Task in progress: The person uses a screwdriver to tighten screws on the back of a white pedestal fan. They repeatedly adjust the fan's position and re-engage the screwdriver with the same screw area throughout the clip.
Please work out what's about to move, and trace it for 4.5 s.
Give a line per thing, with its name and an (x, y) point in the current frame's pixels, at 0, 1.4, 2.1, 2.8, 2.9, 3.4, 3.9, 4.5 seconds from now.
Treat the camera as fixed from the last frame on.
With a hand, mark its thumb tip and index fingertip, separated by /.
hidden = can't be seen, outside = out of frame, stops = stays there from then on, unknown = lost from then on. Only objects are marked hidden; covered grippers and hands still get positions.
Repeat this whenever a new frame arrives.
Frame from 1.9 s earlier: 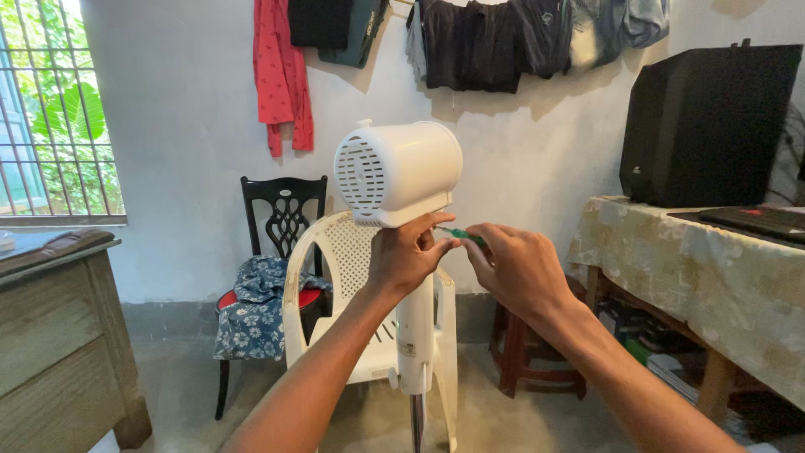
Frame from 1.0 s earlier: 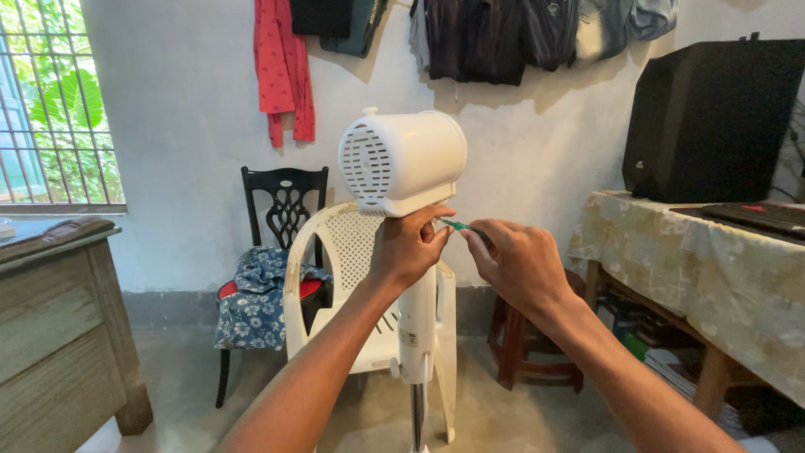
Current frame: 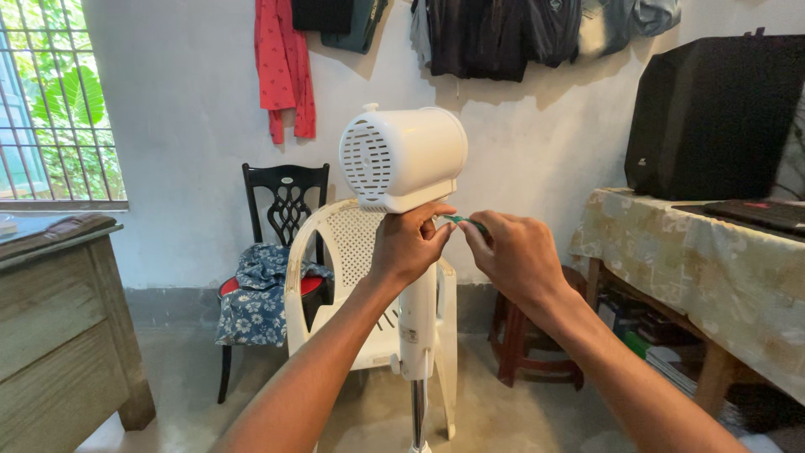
green-handled screwdriver: (462, 220) (455, 226) (457, 219) (451, 219) (452, 217) (456, 211) (477, 226) (463, 216)
left hand: (453, 228)/(452, 211) (459, 232)/(450, 216) (456, 223)/(450, 215) (457, 221)/(459, 214) (457, 217)/(461, 212) (462, 215)/(460, 203) (465, 221)/(467, 214) (433, 226)/(419, 219)

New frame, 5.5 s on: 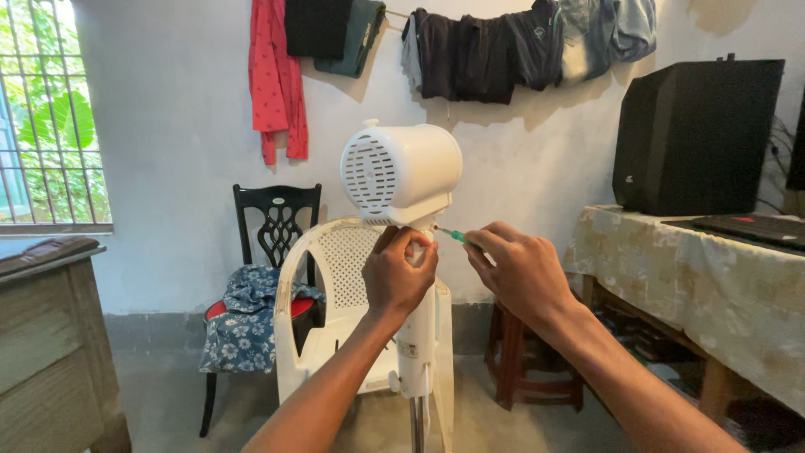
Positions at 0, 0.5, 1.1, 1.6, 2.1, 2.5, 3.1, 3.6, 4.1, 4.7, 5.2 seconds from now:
white pedestal fan: (415, 330) (412, 333) (406, 353) (409, 349) (411, 324) (399, 306) (336, 216) (329, 61) (345, 83) outside outside
green-handled screwdriver: (459, 235) (454, 243) (458, 242) (458, 234) (503, 237) (480, 231) (457, 143) (500, 97) (580, 124) (438, 44) (112, 44)
left hand: (434, 246)/(423, 248) (433, 240)/(421, 244) (458, 245)/(449, 237) (457, 238)/(453, 230) (441, 240)/(412, 228) (421, 253)/(410, 247) (377, 214)/(373, 229) (333, 117)/(324, 138) (319, 154)/(302, 121) (274, 18)/(277, 35) outside
right hand: (470, 250)/(470, 240) (464, 261)/(464, 249) (472, 252)/(472, 241) (474, 241)/(479, 245) (508, 241)/(512, 229) (493, 226)/(496, 229) (473, 131)/(480, 148) (525, 80)/(533, 92) (588, 101)/(582, 119) (411, 18)/(403, 51) (135, 28)/(142, 45)

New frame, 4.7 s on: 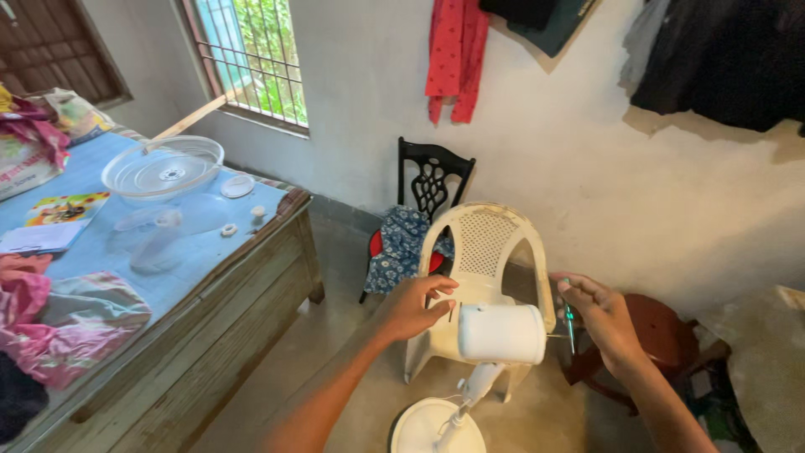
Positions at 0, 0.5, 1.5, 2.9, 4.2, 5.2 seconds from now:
white pedestal fan: (479, 381) (479, 381) (479, 381) (479, 381) (479, 381) (467, 370)
green-handled screwdriver: (570, 322) (362, 233) hidden outside outside (624, 389)
left hand: (453, 304)/(455, 284) (328, 223)/(335, 220) outside outside outside (441, 290)/(413, 297)
right hand: (563, 285)/(551, 284) (374, 223)/(376, 221) outside outside outside (613, 372)/(601, 371)

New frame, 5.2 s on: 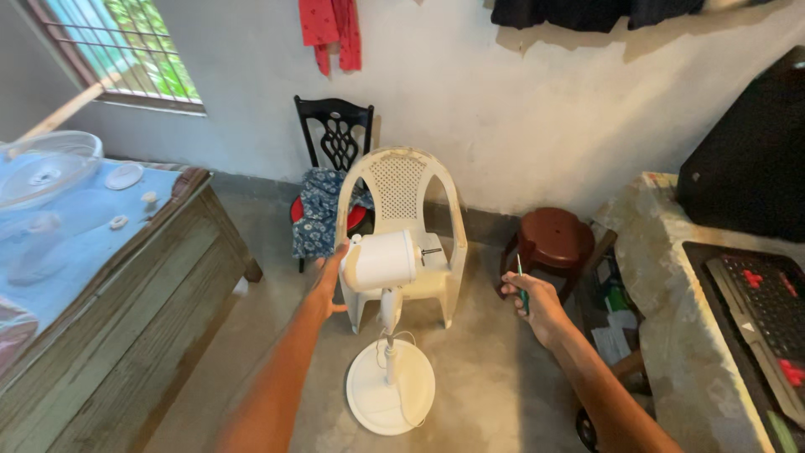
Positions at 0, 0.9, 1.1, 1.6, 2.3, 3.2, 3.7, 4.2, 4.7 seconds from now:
white pedestal fan: (390, 308) (383, 318) (380, 347) (378, 354) (365, 337) (372, 299) (372, 304) stops
green-handled screwdriver: (523, 289) (558, 332) (565, 353) (493, 347) (435, 307) (424, 277) (418, 281) (417, 284) (427, 282)
left hand: (346, 239)/(328, 253) (368, 261)/(370, 266) (367, 277)/(377, 277) (378, 273)/(354, 243) (384, 304)/(385, 255) (385, 268)/(383, 228) (379, 277)/(377, 235) (375, 283)/(376, 239) (371, 289)/(376, 243)
right hand: (513, 277)/(505, 280) (549, 321)/(544, 324) (555, 342)/(551, 349) (481, 327)/(477, 324) (424, 286)/(418, 288) (405, 270)/(404, 266) (402, 275)/(400, 271) (399, 277)/(402, 274) (395, 282)/(409, 257)

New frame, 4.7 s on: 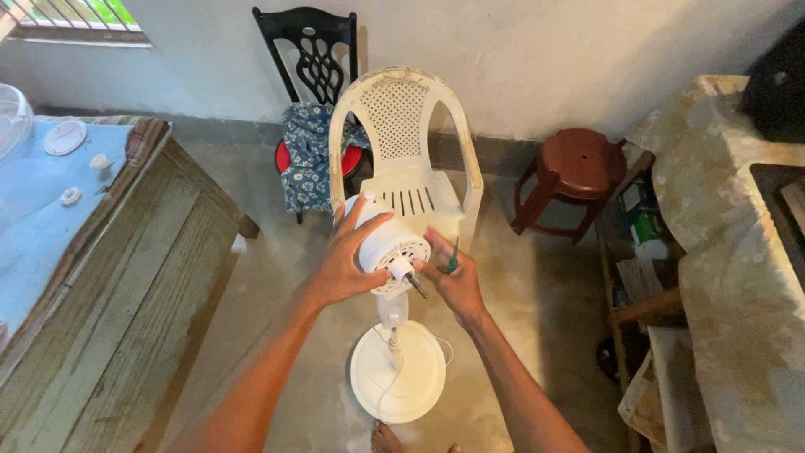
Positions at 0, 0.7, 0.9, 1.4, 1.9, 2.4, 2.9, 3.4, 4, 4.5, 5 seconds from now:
white pedestal fan: (392, 308) (395, 320) (397, 327) stops
green-handled screwdriver: (453, 260) (458, 277) (455, 288) (449, 289) (448, 285) (453, 283) (464, 294) (458, 304) (457, 304) (455, 303) (448, 295)
left hand: (386, 278)/(388, 218) (398, 290)/(393, 230) (411, 287)/(414, 254) (413, 293)/(423, 273) (419, 272)/(426, 267) (420, 287)/(431, 265) (417, 275)/(433, 257) (418, 273)/(434, 257) (418, 273)/(434, 256) (419, 272)/(434, 256) (420, 247)/(441, 252)
right hand: (414, 263)/(427, 230) (420, 277)/(422, 255) (415, 281)/(419, 255) (416, 288)/(413, 270) (416, 283)/(416, 263) (421, 283)/(419, 265) (459, 295)/(459, 290) (446, 300)/(443, 287) (443, 295)/(440, 292) stops

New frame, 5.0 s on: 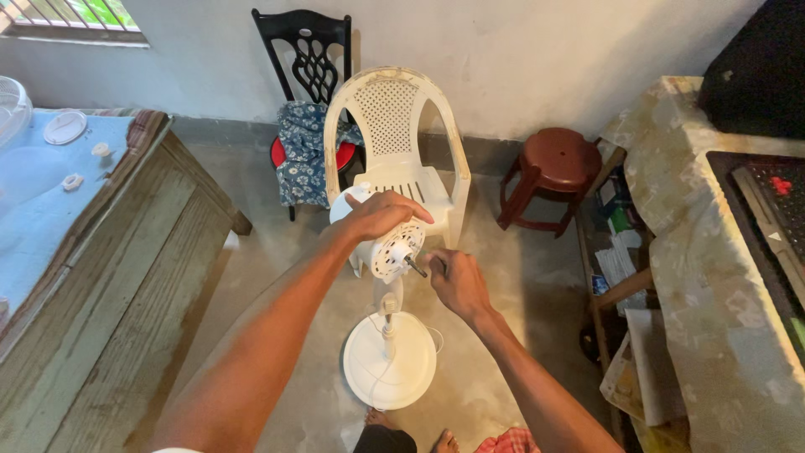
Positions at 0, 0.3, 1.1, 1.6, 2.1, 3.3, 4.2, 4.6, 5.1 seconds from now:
green-handled screwdriver: (435, 262) (433, 261) (435, 286) (434, 280) (441, 282) (435, 270) (431, 276) (432, 273) (434, 285)
left hand: (409, 217)/(428, 223) (409, 247)/(423, 244) (408, 270)/(413, 267) (407, 259)/(425, 260) (415, 275)/(418, 270) (426, 276)/(426, 267) (407, 239)/(429, 239) (410, 268)/(433, 259) (415, 275)/(419, 269)
right hand: (434, 261)/(427, 261) (431, 252)/(419, 268) (428, 294)/(436, 279) (432, 282)/(432, 281) (435, 289)/(441, 272) (443, 272)/(441, 277) (434, 281)/(440, 286) (440, 264)/(433, 286) (434, 297)/(442, 281)

